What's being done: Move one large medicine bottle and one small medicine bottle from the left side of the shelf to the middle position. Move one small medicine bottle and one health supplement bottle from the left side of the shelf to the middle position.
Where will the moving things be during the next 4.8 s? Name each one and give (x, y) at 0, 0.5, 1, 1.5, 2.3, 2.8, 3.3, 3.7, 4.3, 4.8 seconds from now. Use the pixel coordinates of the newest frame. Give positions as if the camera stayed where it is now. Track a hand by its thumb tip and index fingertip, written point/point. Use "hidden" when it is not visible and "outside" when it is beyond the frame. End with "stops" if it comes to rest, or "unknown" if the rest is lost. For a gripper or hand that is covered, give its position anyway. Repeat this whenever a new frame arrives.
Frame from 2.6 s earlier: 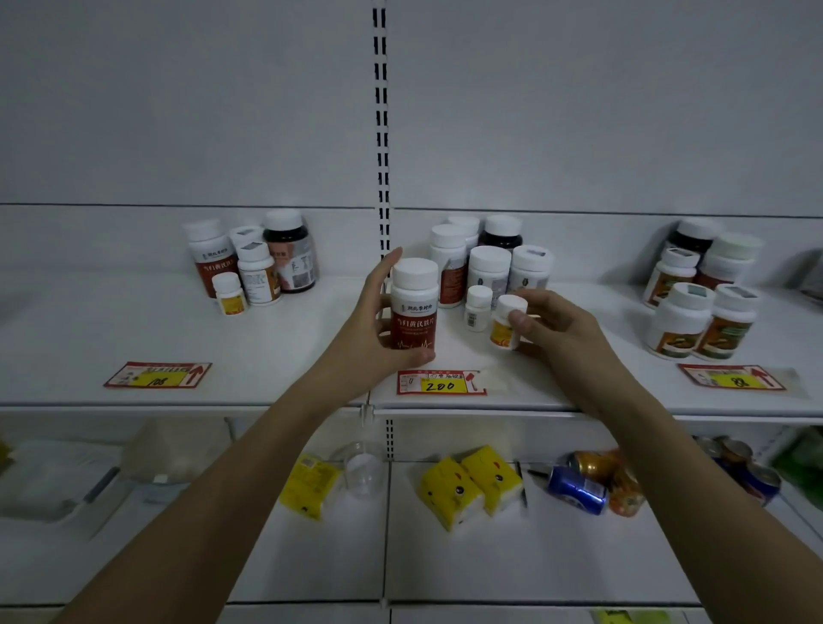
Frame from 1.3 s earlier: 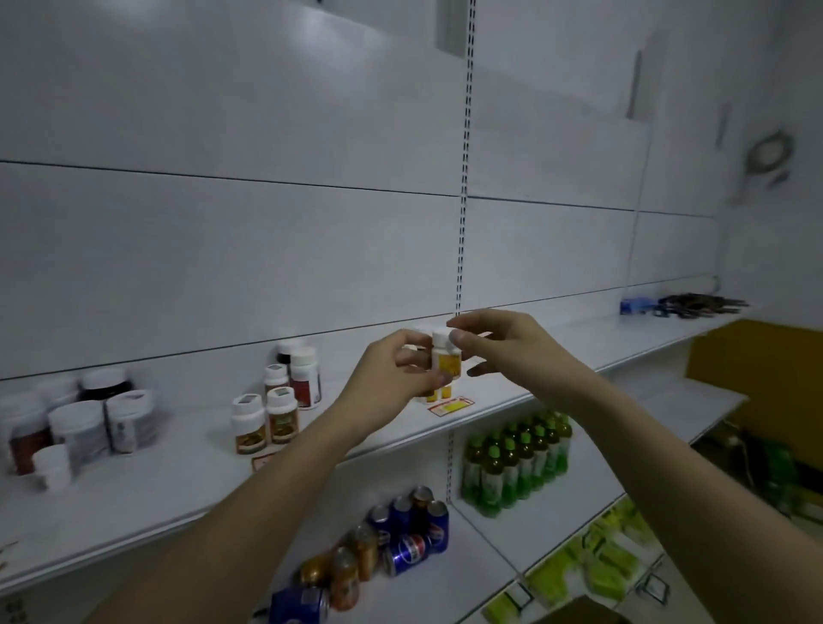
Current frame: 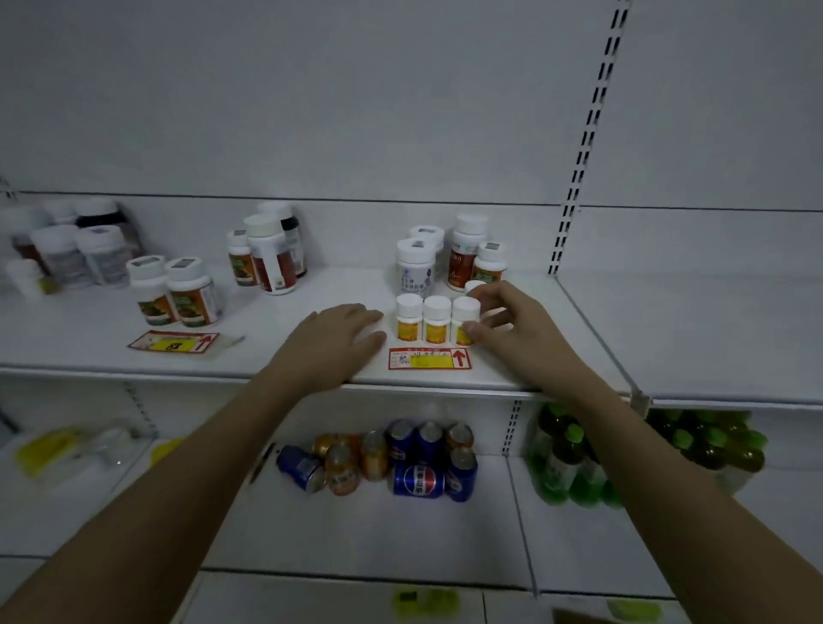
left hand: (382, 330)/(380, 308) (382, 333)/(376, 315) (113, 238)/(109, 225) outside outside outside outside outside outside outside
right hand: (465, 321)/(469, 296) (465, 315)/(475, 287) (151, 231)/(184, 266) outside outside outside outside outside outside outside

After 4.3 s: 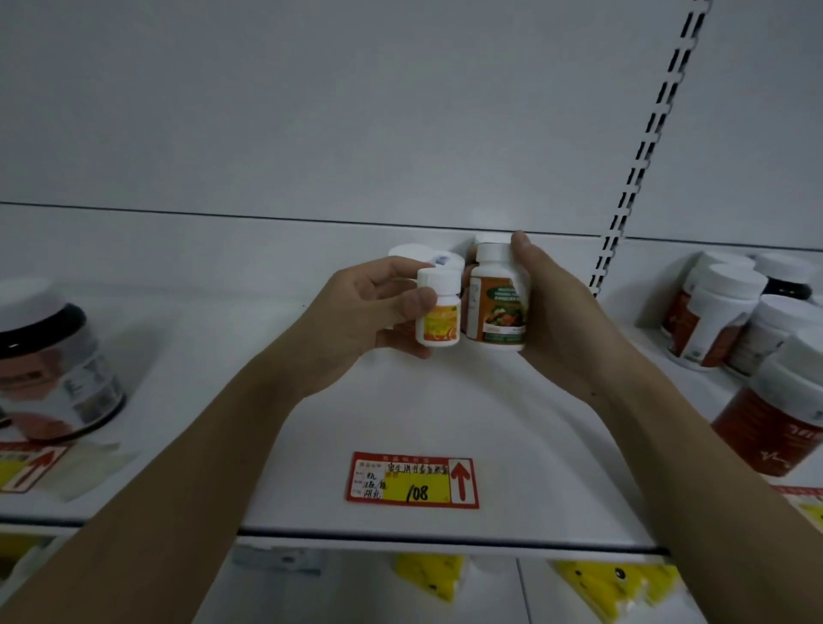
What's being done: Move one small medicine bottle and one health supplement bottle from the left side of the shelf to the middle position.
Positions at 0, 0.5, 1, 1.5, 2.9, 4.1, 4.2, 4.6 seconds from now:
small white bottle with yellow label: (438, 308) (446, 310) (513, 257) outside outside outside stops
supplement bottle with orange and green label: (498, 293) (497, 305) (589, 261) hidden outside outside outside outside
left hand: (424, 296)/(440, 275) (436, 305)/(452, 284) (508, 238)/(523, 225) outside outside outside outside outside
right hand: (514, 241)/(462, 257) (492, 263)/(471, 263) (630, 212)/(588, 206) unknown

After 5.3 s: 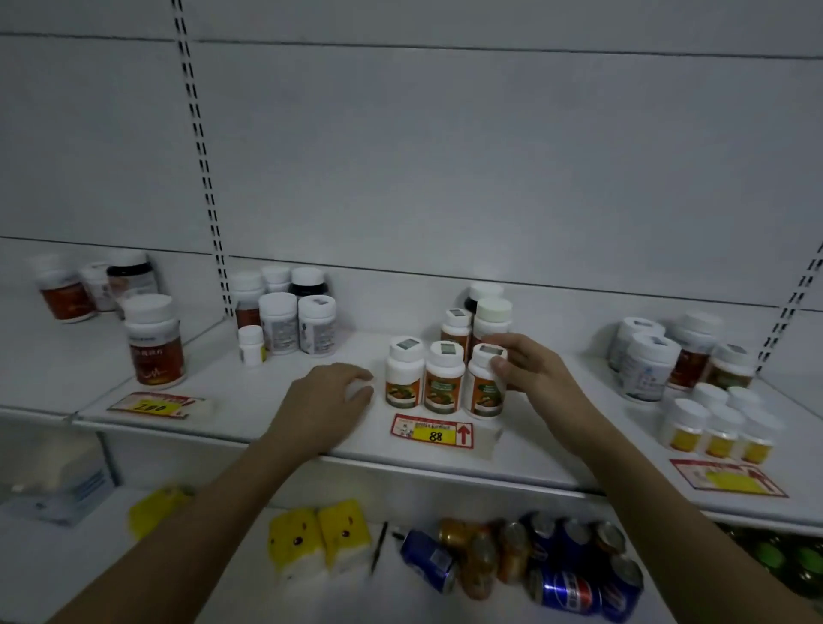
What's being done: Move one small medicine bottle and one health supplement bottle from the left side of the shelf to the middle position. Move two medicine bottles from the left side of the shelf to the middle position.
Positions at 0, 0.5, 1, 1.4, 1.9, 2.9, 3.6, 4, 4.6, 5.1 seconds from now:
white bottle with red label: (63, 288) (63, 288) (63, 288) (63, 288) (63, 288) (58, 285) (32, 273) (25, 271) outside outside
dark bottle with pink label: (132, 279) (132, 279) (132, 279) (132, 279) (132, 279) (119, 282) (97, 281) (98, 272) (10, 244) outside
left hand: (369, 383)/(370, 372) (372, 390)/(375, 375) (291, 314)/(305, 302) outside outside (34, 258)/(64, 249) (1, 240)/(39, 239) outside/(30, 234) outside outside
right hand: (495, 357)/(483, 340) (491, 363)/(480, 341) (467, 277)/(454, 289) (22, 254)/(25, 275) (22, 281)/(30, 289) (101, 254)/(118, 245) (77, 247)/(90, 243) (86, 241)/(85, 230) outside outside

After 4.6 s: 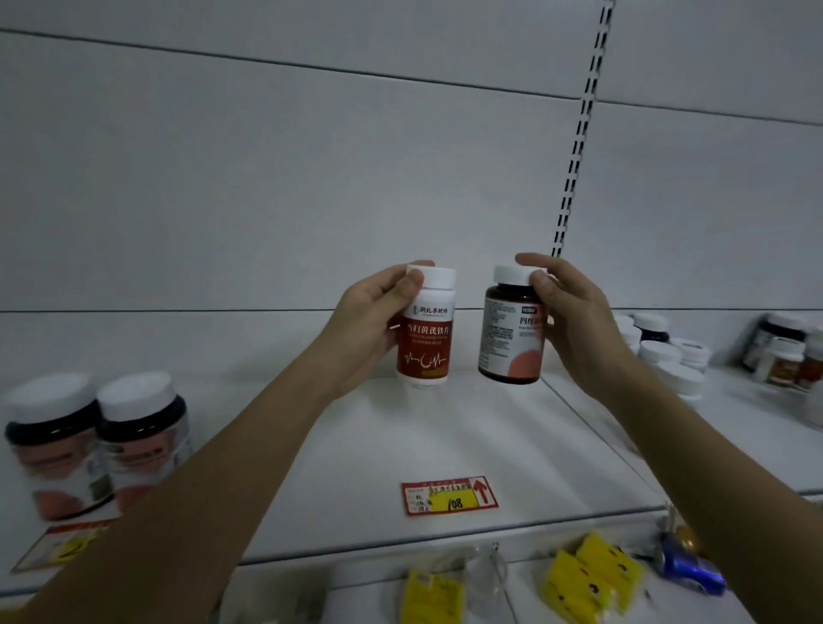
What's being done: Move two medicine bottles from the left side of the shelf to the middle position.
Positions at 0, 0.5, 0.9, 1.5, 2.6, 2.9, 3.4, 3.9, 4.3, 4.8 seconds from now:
white bottle with red label: (427, 325) (498, 306) (745, 319) (766, 336) (707, 410) stops
dark bottle with pink label: (513, 324) (591, 307) (805, 310) outside (789, 354) (755, 355) (609, 410) (210, 407) (170, 263) (105, 354)
left hand: (418, 279)/(435, 272) (497, 251)/(507, 245) (775, 267)/(746, 254) (786, 300)/(767, 276) (745, 359)/(713, 329) (779, 339)/(741, 321) (700, 498)/(616, 379) (160, 516)/(146, 361) outside (39, 438)/(52, 412)
right hand: (533, 276)/(514, 263) (635, 253)/(605, 240) outside outside outside outside/(804, 288) (706, 337)/(658, 308) (117, 306)/(147, 265) (106, 188)/(147, 172) (42, 332)/(53, 314)

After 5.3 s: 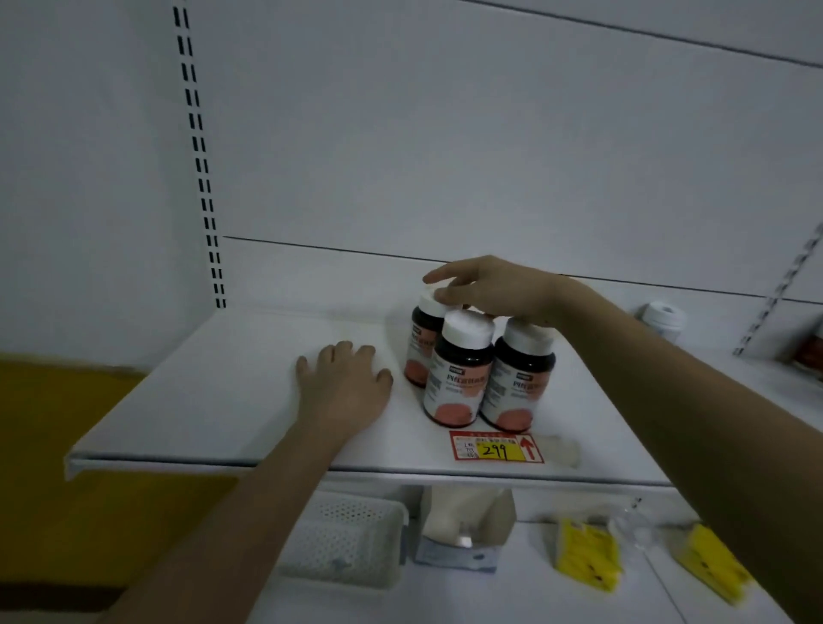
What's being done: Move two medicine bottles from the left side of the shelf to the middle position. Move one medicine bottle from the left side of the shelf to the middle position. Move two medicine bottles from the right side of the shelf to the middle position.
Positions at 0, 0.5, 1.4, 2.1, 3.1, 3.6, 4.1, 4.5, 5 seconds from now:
dark bottle with pink label: (428, 337) (428, 323) (428, 297) (428, 297) (428, 297) (428, 297) hidden hidden hidden
white bottle with pale label: (661, 323) (661, 323) (667, 329) (671, 348) (701, 384) (705, 388) (697, 395) stops
left hand: (382, 365)/(369, 343) (527, 231)/(507, 206) (712, 362)/(684, 320) (706, 358)/(702, 327) (720, 417)/(701, 345) (708, 418)/(704, 355) (781, 362)/(745, 317) outside outside
right hand: (434, 291)/(421, 281) (681, 270)/(661, 281) (769, 387)/(750, 371) (752, 385)/(735, 367) (763, 387)/(743, 377) (762, 385)/(744, 376) (778, 386)/(754, 374) outside outside

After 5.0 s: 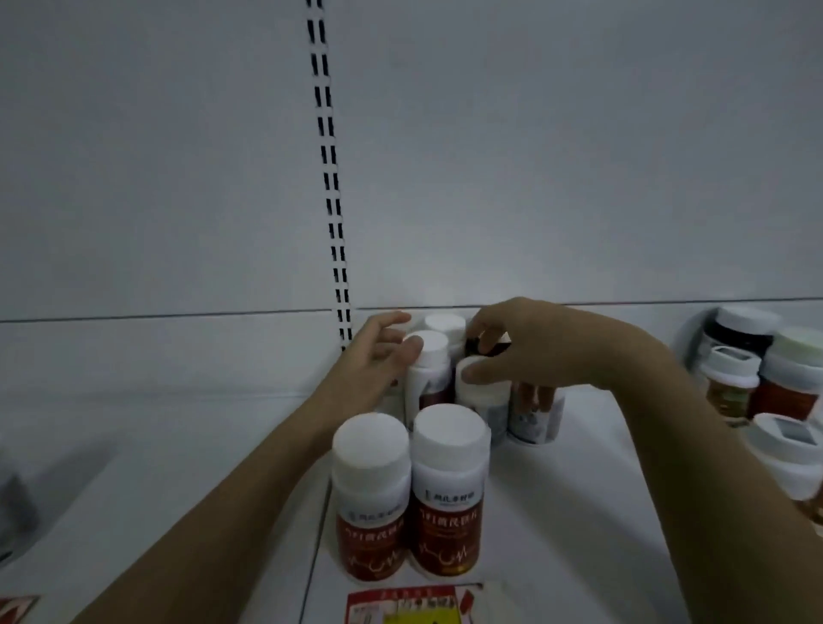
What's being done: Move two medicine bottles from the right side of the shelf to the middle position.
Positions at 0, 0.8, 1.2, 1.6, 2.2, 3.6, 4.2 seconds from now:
white bottle with red label: (428, 371) (429, 372) (392, 337) (370, 328) (371, 333) (381, 336) (332, 400)
white bottle with pale label: (482, 390) (479, 393) (466, 317) (466, 304) (472, 314) (473, 323) (476, 305)
left hand: (417, 332)/(416, 313) (435, 409)/(425, 344) (409, 339)/(394, 302) (375, 313)/(374, 290) (410, 351)/(382, 306) (361, 306)/(382, 297) (319, 384)/(338, 354)
right hand: (459, 369)/(463, 340) (469, 397)/(480, 358) (473, 297)/(469, 268) (488, 276)/(459, 257) (483, 270)/(446, 278) (474, 264)/(447, 281) (484, 250)/(476, 247)

